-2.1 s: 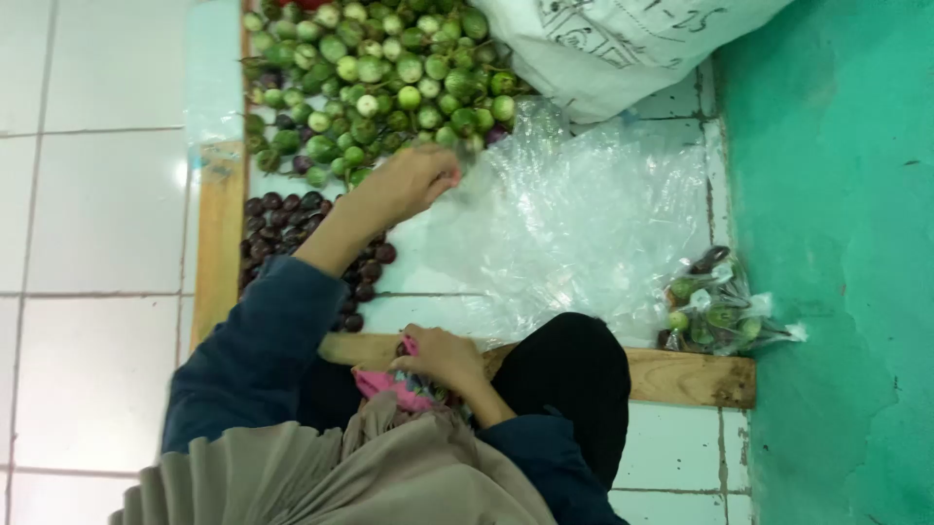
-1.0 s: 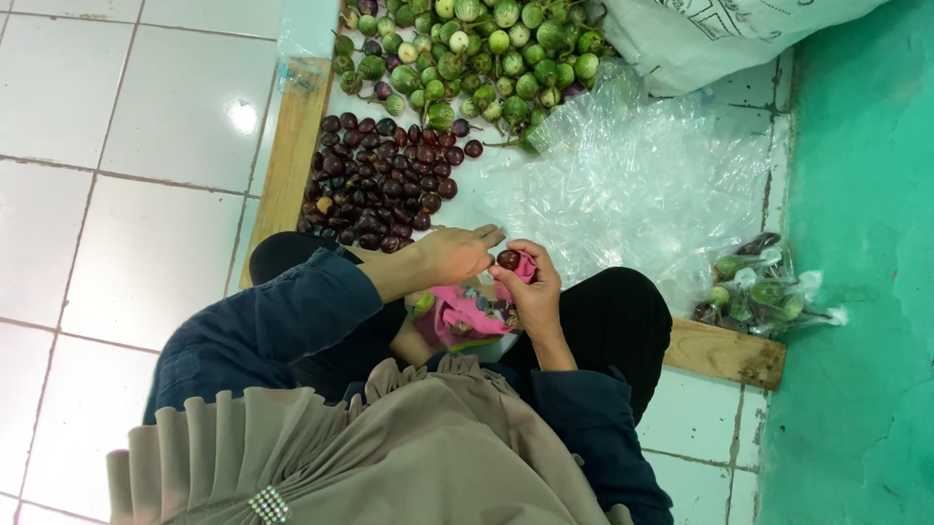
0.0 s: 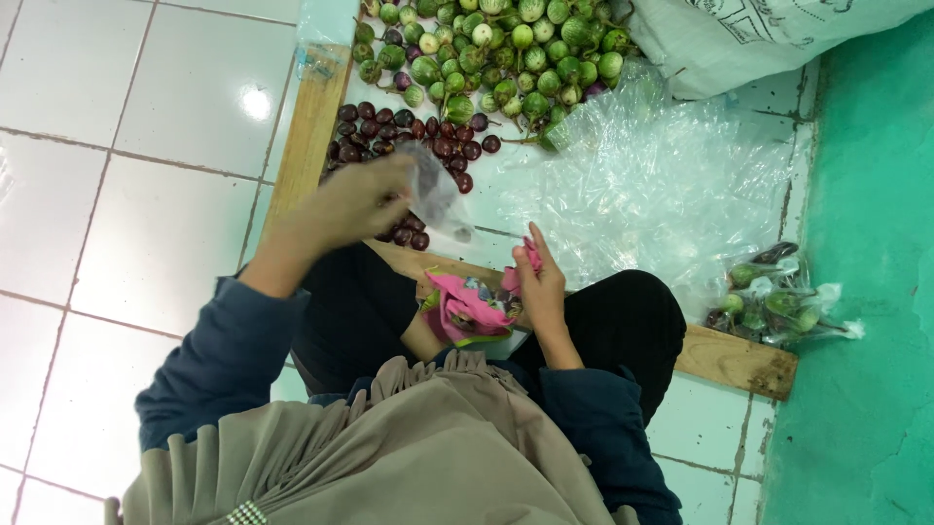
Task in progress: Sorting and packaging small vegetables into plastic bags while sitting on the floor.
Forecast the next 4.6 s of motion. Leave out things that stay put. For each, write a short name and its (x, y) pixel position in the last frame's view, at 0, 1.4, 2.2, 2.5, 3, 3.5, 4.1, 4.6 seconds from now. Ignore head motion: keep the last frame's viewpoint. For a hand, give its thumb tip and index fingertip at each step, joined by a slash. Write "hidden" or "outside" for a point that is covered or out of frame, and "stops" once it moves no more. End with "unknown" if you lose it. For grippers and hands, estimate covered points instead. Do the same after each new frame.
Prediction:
small clear plastic bag: (435, 193) (372, 163) stops
dark brown round jengkol bean: (490, 143) hidden hidden (483, 221) (480, 253) hidden hidden (474, 245)
left hand: (415, 207)/(410, 200) (493, 155)/(494, 148) (518, 207)/(522, 193) (485, 217)/(488, 207) (493, 256)/(496, 242) (483, 251)/(485, 237) (483, 253)/(483, 239) (483, 245)/(487, 234)
right hand: (516, 247)/(532, 222) (473, 273)/(478, 257) (480, 270)/(482, 268) (497, 247)/(497, 247) (489, 246)/(491, 234) (475, 257)/(477, 236) (471, 258)/(471, 237) (510, 243)/(507, 242)

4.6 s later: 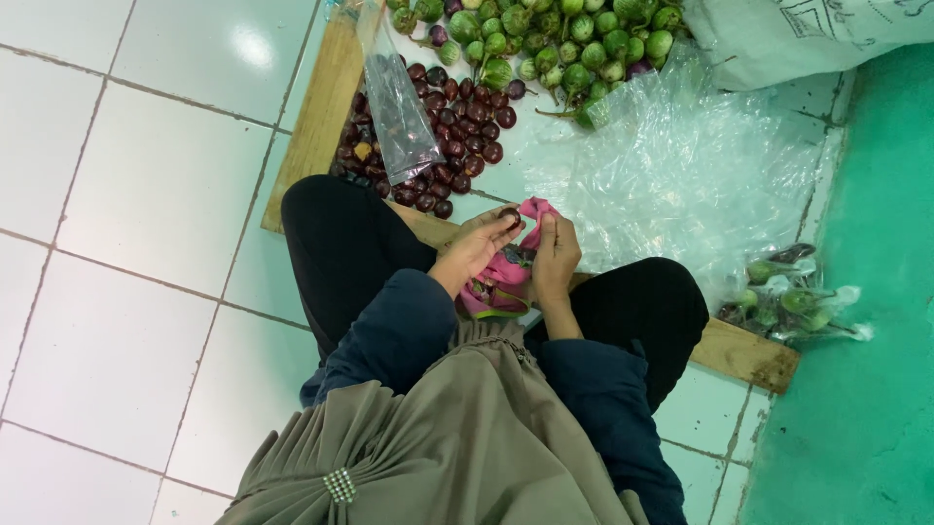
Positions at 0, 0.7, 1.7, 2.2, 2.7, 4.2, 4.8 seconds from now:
pink patterned cloth: (501, 276) (499, 279) (488, 264) (485, 258) (483, 255) (524, 279) (519, 274)
small clear plastic bag: (401, 120) (401, 120) (401, 120) (401, 120) (408, 122) (494, 226) (460, 175)
dark brown round jengkol bean: (509, 216) hidden (516, 220) (504, 218) (503, 218) (543, 238) hidden
left hand: (513, 218)/(516, 207) (524, 231)/(522, 216) (514, 200)/(510, 194) (391, 6)/outside (401, 28)/outside (513, 247)/(507, 252) (451, 209)/(448, 205)
right hand: (548, 217)/(542, 216) (528, 212)/(528, 201) (518, 212)/(521, 201) (507, 209)/(506, 205) (505, 209)/(501, 199) (545, 245)/(571, 211) (581, 230)/(596, 212)

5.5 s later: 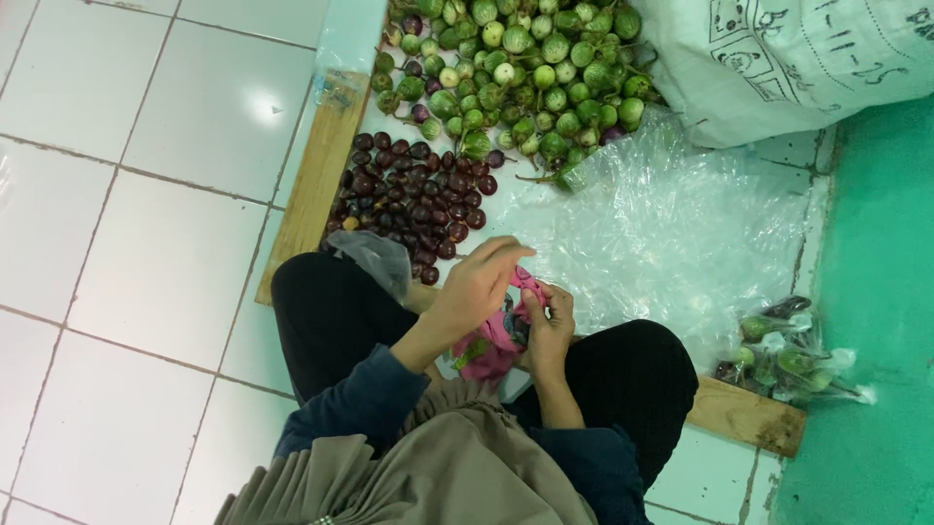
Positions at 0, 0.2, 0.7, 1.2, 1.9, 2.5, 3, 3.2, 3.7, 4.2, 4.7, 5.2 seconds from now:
pink patterned cloth: (496, 332) (501, 323) (503, 304) (507, 316) (498, 357) (504, 359) (504, 349) (500, 347) (494, 359) (504, 354) (497, 346) (492, 336)
small round green eggplant: hidden hidden hidden (512, 249) (515, 269) (518, 287) (528, 286) (527, 289) (524, 295) (513, 289) (515, 309) (372, 219)
left hand: (515, 261)/(537, 248) (518, 187)/(529, 172) (507, 145)/(521, 122) (516, 247)/(520, 238) (525, 310)/(527, 290) (511, 286)/(522, 294) (529, 292)/(535, 284) (528, 300)/(523, 280) (534, 315)/(533, 291) (521, 308)/(515, 286) (514, 361)/(519, 321) (375, 255)/(367, 234)
right hand: (526, 290)/(536, 280) (536, 288)/(543, 282) (517, 288)/(520, 283) (562, 283)/(567, 278) (529, 291)/(531, 293) (547, 289)/(549, 284) (561, 287)/(560, 281) (528, 299)/(528, 290) (564, 286)/(562, 285) (582, 290)/(581, 287) (574, 296)/(573, 293) (569, 293)/(570, 290)

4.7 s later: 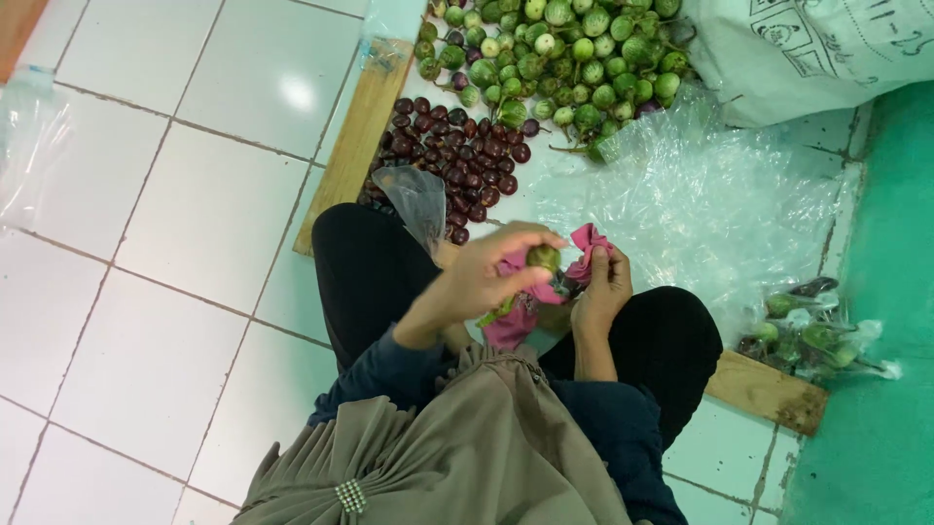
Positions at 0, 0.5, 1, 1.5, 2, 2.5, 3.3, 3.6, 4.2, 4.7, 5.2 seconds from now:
pink patterned cloth: (522, 296) (518, 287) (516, 288) (518, 286) (530, 272) (527, 251) (527, 263) (526, 291) (521, 298) (517, 305) (516, 306)
small clear plastic bag: (414, 201) (421, 202) (415, 214) (432, 206) (470, 219) stops
small round green eggplant: (543, 260) (411, 167) (421, 228) (435, 229) (448, 230) stops
small pale green striped eggplant: (543, 108) (543, 108) (543, 108) (543, 108) (543, 108) (542, 133) (539, 181) (540, 196) (541, 226) (542, 254) (534, 253)
left hand: (551, 274)/(558, 238) (423, 178)/(418, 158) (393, 188)/(414, 190) (402, 156)/(420, 140) (562, 162)/(578, 156) (537, 116)/(545, 103) (532, 175)/(536, 180) (545, 237)/(547, 239) (556, 256)/(556, 246) (545, 264)/(550, 218) (537, 266)/(539, 211)
right hand: (601, 249)/(600, 248) (596, 248)/(597, 246) (595, 248)/(596, 246) (589, 246)/(589, 242) (587, 237)/(587, 233) (549, 234)/(554, 228) (583, 233)/(587, 231) (559, 241)/(562, 232) (557, 238)/(560, 232) (559, 241)/(561, 239) (545, 244)/(547, 241)

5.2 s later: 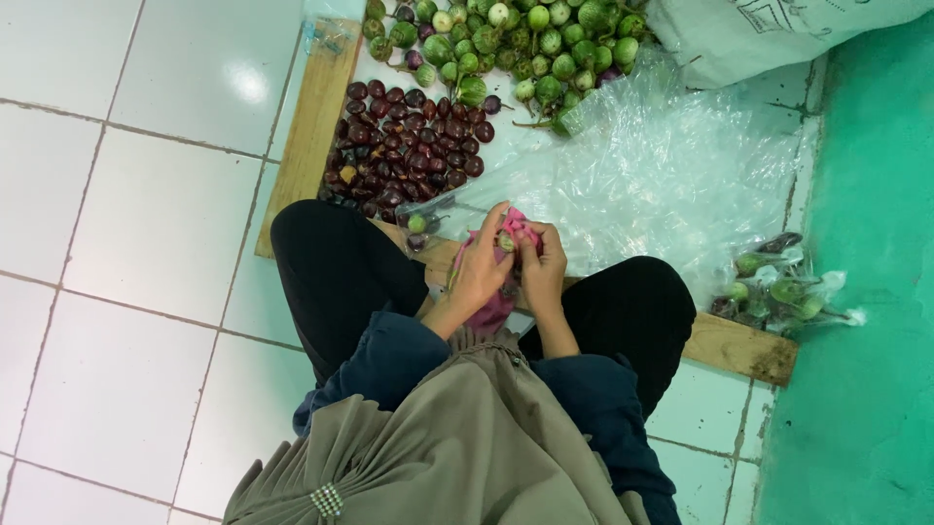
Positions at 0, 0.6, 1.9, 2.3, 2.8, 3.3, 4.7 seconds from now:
pink patterned cloth: (493, 296) (495, 298) (496, 279) (496, 279) (483, 279) (464, 278) (504, 287)
small clear plastic bag: (438, 217) (438, 217) (427, 213) (414, 219) (448, 247) (430, 234) (409, 242)
small pale green striped eggplant: (506, 241) (511, 249) (560, 214) (550, 203) (489, 214) (452, 198) hidden
left hand: (511, 254)/(507, 197) (525, 253)/(518, 233) (512, 177)/(518, 162) (506, 199)/(498, 197) (478, 205)/(471, 204) (453, 209)/(452, 208) (426, 252)/(408, 182)
right hand: (517, 230)/(519, 227) (528, 229)/(530, 223) (582, 218)/(577, 221) (578, 209)/(576, 203) (502, 210)/(506, 204) (460, 200)/(463, 190) (439, 226)/(450, 226)

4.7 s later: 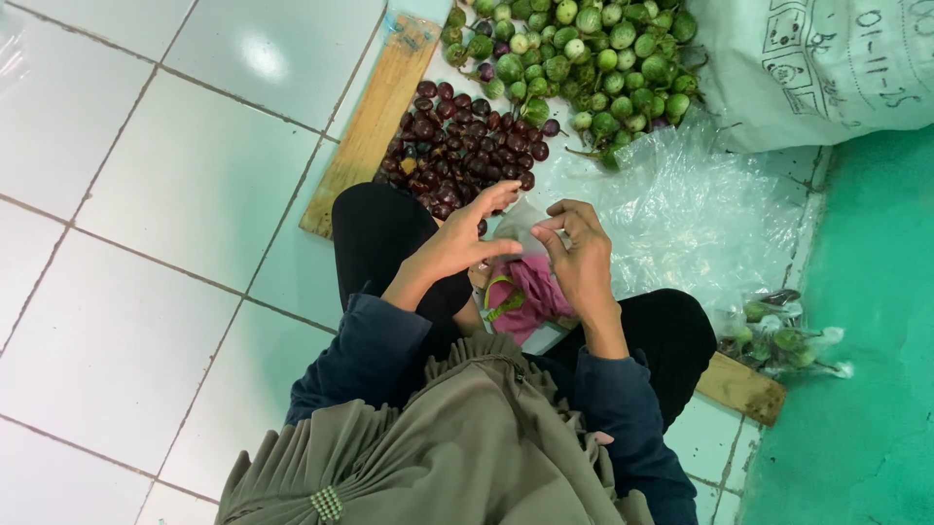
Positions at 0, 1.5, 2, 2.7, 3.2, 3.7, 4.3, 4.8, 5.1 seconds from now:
small clear plastic bag: (514, 236) (559, 261) (552, 283) (545, 282) (536, 297) (529, 297) (496, 307) (519, 284) (521, 274)
left hand: (522, 249)/(517, 182) (571, 271)/(569, 290) (564, 301)/(542, 310) (562, 275)/(550, 292) (554, 259)/(545, 292) (554, 276)/(547, 296) (548, 298)/(524, 317) (548, 268)/(555, 245) (532, 248)/(541, 238)
right hand: (533, 227)/(542, 229) (635, 233)/(666, 195) (621, 230)/(621, 227) (595, 249)/(594, 241) (583, 274)/(585, 250) (631, 243)/(632, 236) (558, 313)/(544, 301) (553, 252)/(546, 255) (539, 258)/(529, 262)

